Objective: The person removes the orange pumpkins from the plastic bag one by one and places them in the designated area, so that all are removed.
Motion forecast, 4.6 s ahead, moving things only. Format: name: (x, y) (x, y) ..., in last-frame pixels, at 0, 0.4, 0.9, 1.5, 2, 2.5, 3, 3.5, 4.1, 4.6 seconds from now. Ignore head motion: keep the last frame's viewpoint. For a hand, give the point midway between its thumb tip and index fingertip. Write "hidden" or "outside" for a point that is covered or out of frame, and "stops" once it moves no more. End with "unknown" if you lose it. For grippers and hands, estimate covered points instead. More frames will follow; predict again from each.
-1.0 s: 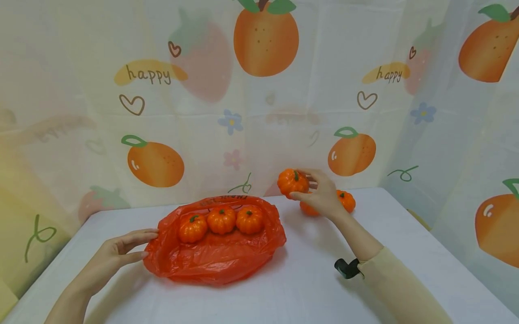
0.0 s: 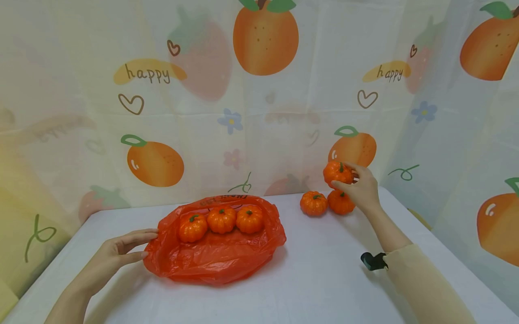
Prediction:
small orange pumpkin: (337, 175) (351, 176) (361, 181) (367, 187) (369, 194) (367, 198) stops
right hand: (332, 172) (346, 173) (357, 178) (363, 184) (364, 190) (363, 193) (363, 195) (359, 190) (341, 175) (319, 165)

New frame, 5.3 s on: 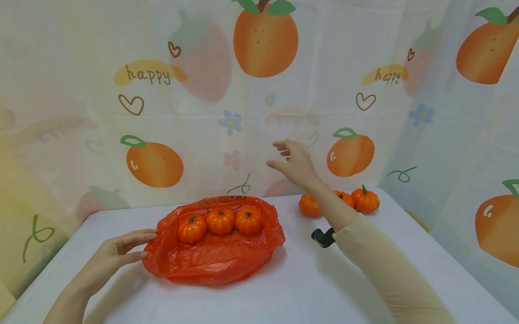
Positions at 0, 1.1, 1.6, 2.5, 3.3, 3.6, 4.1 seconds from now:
right hand: (266, 153) (192, 190) (184, 214) (185, 221) (183, 223) stops

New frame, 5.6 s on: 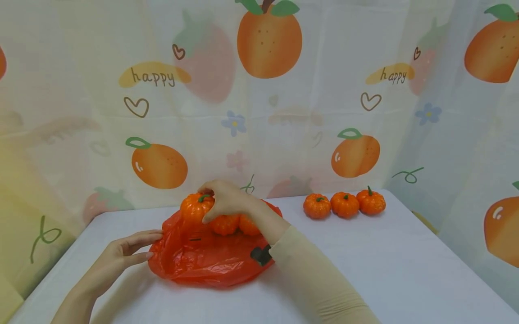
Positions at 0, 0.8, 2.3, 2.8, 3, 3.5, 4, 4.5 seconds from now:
small orange pumpkin: (197, 209) (216, 190) (273, 201) (292, 206) (299, 208) (321, 214) (326, 218) (327, 223)
right hand: (195, 207) (215, 189) (270, 200) (287, 205) (294, 207) (316, 212) (324, 217) (324, 221)

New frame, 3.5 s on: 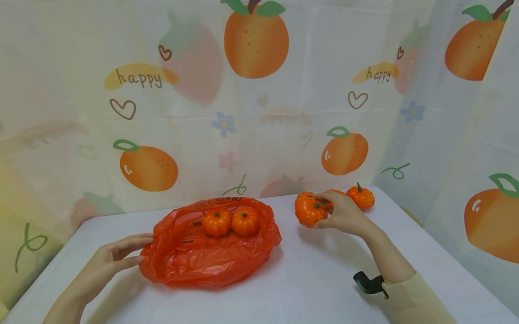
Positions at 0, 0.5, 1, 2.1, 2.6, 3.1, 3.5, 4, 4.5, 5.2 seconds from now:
small orange pumpkin: (311, 212) (316, 215) (318, 220) (318, 225) stops
right hand: (307, 210) (315, 215) (316, 219) (315, 223) (315, 223) (314, 221) (311, 215) (301, 203) (286, 197) (256, 189)

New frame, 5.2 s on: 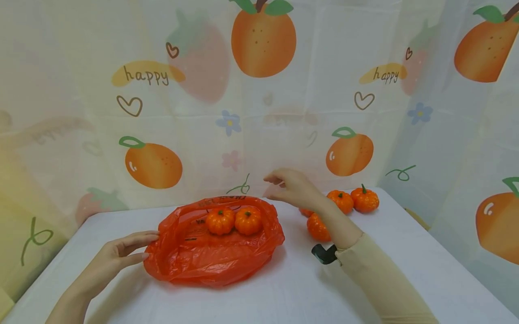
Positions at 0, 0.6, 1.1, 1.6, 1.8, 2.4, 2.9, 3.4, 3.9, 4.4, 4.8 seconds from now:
right hand: (260, 188) (238, 187) (216, 191) (206, 201) (206, 206) (208, 212) (210, 213) (212, 217) stops

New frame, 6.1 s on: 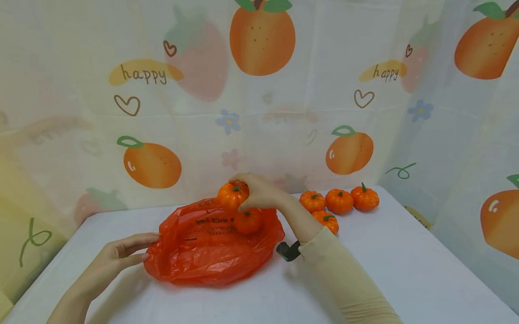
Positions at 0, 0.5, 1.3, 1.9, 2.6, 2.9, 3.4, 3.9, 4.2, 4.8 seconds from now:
small orange pumpkin: (233, 196) (246, 192) (275, 191) (301, 195) (323, 202) (331, 203) (344, 204) (352, 211) (353, 215) (354, 221)
right hand: (229, 196) (242, 192) (270, 190) (295, 195) (318, 200) (326, 202) (339, 203) (346, 210) (347, 214) (348, 221)

